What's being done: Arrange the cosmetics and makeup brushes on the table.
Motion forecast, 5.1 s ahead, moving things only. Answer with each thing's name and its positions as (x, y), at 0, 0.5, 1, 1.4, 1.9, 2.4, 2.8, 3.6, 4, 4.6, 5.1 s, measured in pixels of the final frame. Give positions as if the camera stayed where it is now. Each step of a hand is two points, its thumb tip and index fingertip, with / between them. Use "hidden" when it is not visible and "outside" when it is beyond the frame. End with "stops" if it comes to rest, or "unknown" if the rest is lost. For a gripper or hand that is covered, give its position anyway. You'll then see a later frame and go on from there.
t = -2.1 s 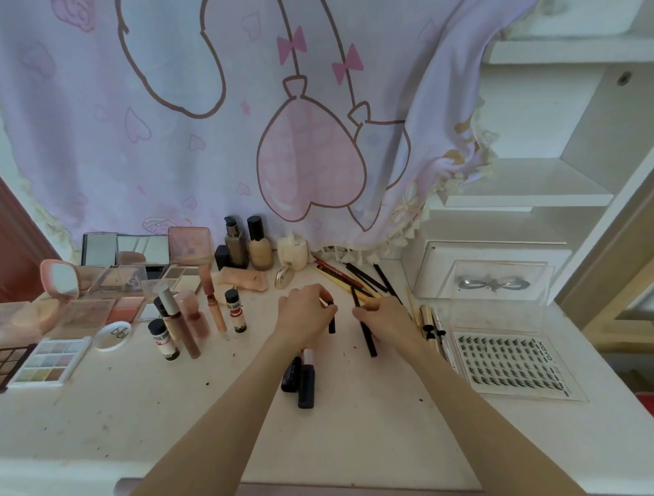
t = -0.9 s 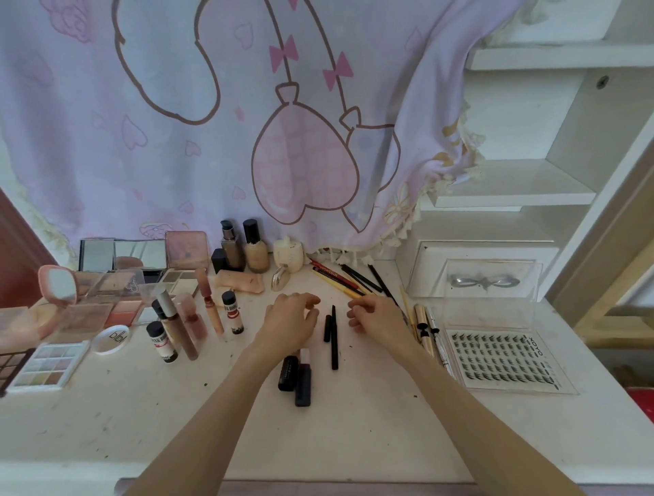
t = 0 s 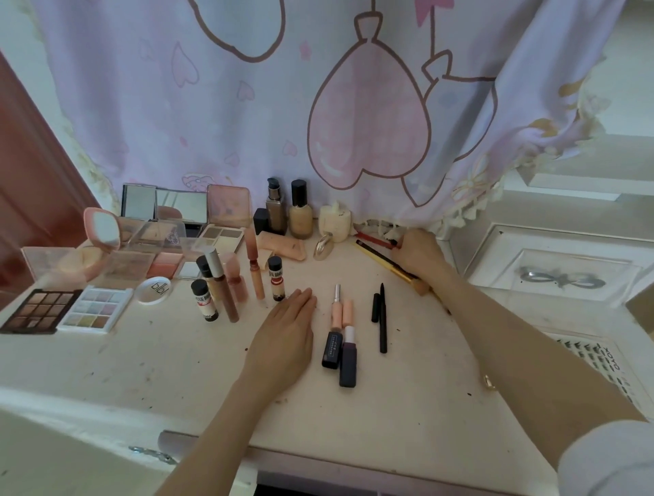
red eyeliner pen: (380, 241) (428, 262) (362, 317) (372, 335) (390, 340) (439, 335) (417, 324) (395, 323) stops
red eyeliner cap: hidden hidden hidden hidden hidden hidden (400, 306) (388, 318) stops
slim black eyebrow pencil: (383, 259) (383, 259) (383, 259) (383, 259) (383, 259) (383, 259) (383, 259) (383, 259) (383, 259) (383, 259) (387, 235)
left hand: (304, 325)/(309, 308) (303, 314)/(313, 288) (357, 318)/(370, 296) (371, 333)/(376, 330) (388, 342)/(391, 337) (377, 300)/(375, 292) (403, 297)/(397, 301) (375, 303)/(387, 301) (373, 295)/(376, 275) (311, 323)/(309, 312) (314, 313)/(314, 293)
right hand: (397, 251)/(404, 257) (453, 241)/(445, 246) (369, 327)/(359, 337) (371, 340)/(367, 355) (391, 346)/(383, 358) (420, 317)/(415, 323) (405, 302)/(411, 315) (412, 311)/(396, 302) (423, 283)/(413, 279) (399, 261)/(401, 266) (401, 240)/(402, 241)

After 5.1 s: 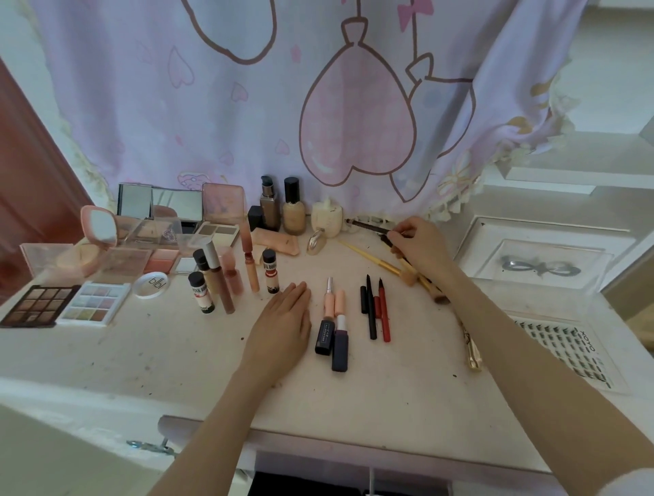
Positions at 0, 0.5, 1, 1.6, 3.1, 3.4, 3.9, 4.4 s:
slim black eyebrow pencil: (376, 229) (390, 285) (419, 284) (396, 304) (412, 313) (401, 309) (401, 312) (401, 317)
left hand: (307, 303)/(307, 285) (350, 301)/(350, 283) (374, 302)/(376, 299) (375, 287)/(382, 288) (383, 307)/(387, 305) (379, 310)/(383, 311) (383, 314)/(390, 302) (383, 311)/(387, 291)
right hand: (389, 233)/(391, 233) (409, 261)/(396, 264) (415, 268)/(405, 277) (390, 303)/(381, 306) (403, 297)/(405, 298) (393, 296)/(397, 281) (406, 313)/(386, 304) (420, 287)/(408, 277)

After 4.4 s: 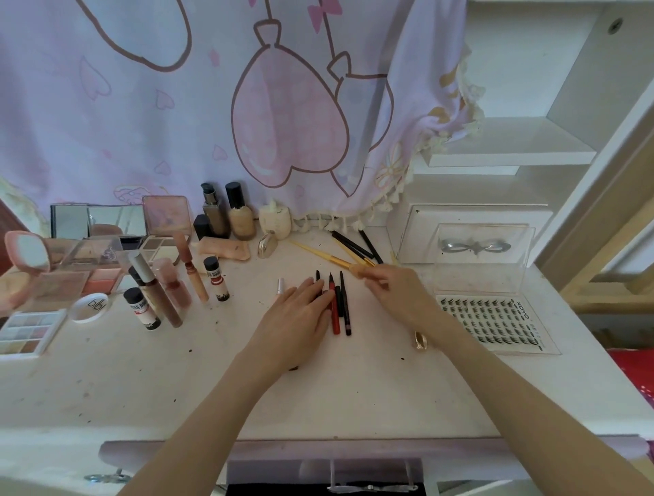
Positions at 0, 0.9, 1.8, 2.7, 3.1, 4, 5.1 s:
long black makeup pencil: (371, 248) (367, 246) (345, 270) (406, 291) (390, 311) (369, 325) (364, 321)
left hand: (330, 305)/(335, 285) (256, 327)/(256, 315) (303, 304)/(299, 286) (273, 272)/(272, 302) (349, 282)/(348, 286) (308, 303)/(311, 296) (257, 303)/(260, 277)
right hand: (365, 278)/(355, 269) (379, 260)/(381, 262) (329, 278)/(328, 276) (364, 285)/(360, 282) (376, 272)/(373, 280) (359, 292)/(355, 290) (357, 259)/(362, 257)

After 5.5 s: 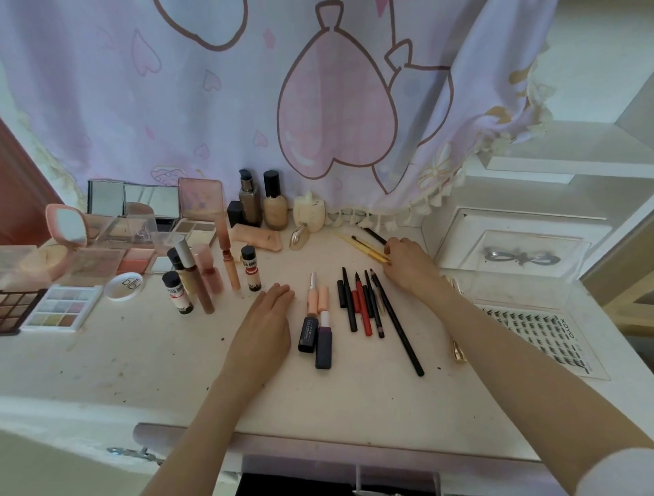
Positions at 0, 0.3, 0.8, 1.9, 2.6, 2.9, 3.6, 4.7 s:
bunch of yellow makeup brushes: (374, 253) (372, 250) (364, 228) (386, 256) (330, 265) (323, 267) (303, 260) (221, 311)
thin yellow makeup brush: hidden hidden hidden hidden hidden hidden (329, 293) (230, 271)
left hand: (273, 314)/(286, 284) (270, 324)/(285, 295) (311, 278)/(326, 234) (369, 284)/(370, 306) (333, 281)/(348, 285) (324, 283)/(338, 290) (307, 279)/(321, 286) (238, 336)/(255, 342)
right hand: (389, 261)/(388, 252) (394, 264)/(391, 256) (396, 249)/(385, 236) (435, 204)/(415, 227) (444, 272)/(444, 275) (435, 275)/(436, 278) (345, 286)/(345, 290) (203, 314)/(218, 330)

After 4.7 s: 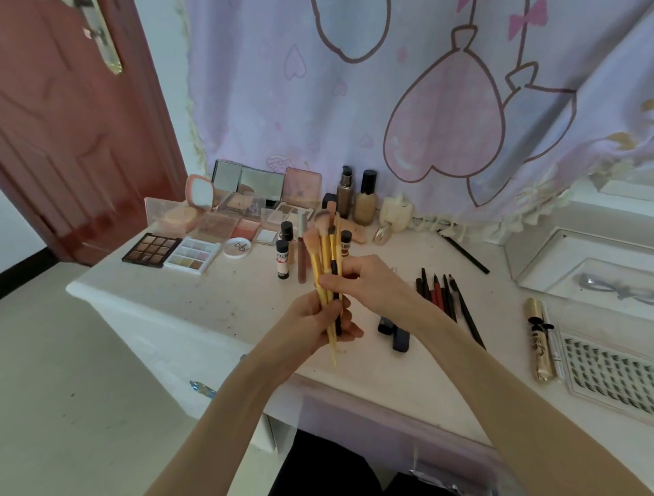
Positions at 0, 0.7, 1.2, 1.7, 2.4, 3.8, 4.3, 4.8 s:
bunch of yellow makeup brushes: (327, 276) (266, 299) (275, 308) (279, 303) (280, 302) (269, 299) stops
thin yellow makeup brush: (338, 245) (252, 280) (265, 286) (270, 284) (282, 296) stops
black eyebrow pen: (465, 254) (465, 254) (465, 254) (465, 254) (465, 254) (466, 252) (464, 253) (464, 290)
left hand: (338, 300)/(352, 308) (254, 318)/(249, 320) (263, 319)/(257, 318) (278, 312)/(277, 312) (285, 316)/(288, 314) (371, 297)/(373, 269) (369, 289)/(375, 264) (436, 297)/(430, 303)
right hand: (316, 274)/(323, 292) (248, 294)/(267, 303) (266, 291)/(261, 287) (288, 286)/(276, 279) (313, 304)/(295, 302) (487, 268)/(482, 270) (486, 281)/(481, 279) (492, 278)/(480, 281)

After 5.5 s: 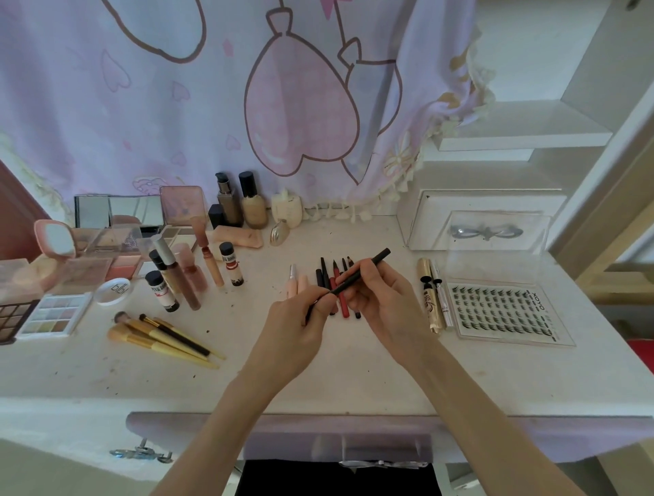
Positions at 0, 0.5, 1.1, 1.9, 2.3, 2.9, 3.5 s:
black eyebrow pen: (352, 279) (342, 270) (364, 259) (390, 276) (376, 283) (367, 264) (367, 264)
left hand: (331, 292)/(338, 313) (324, 267)/(327, 239) (353, 238)/(361, 240) (368, 262)/(369, 262) (348, 268)/(352, 257) (344, 308)/(331, 275) (322, 288)/(317, 258)
right hand: (362, 260)/(344, 276) (343, 274)/(337, 290) (363, 266)/(357, 279) (386, 271)/(392, 269) (379, 269)/(372, 268) (363, 311)/(363, 273) (357, 299)/(361, 269)

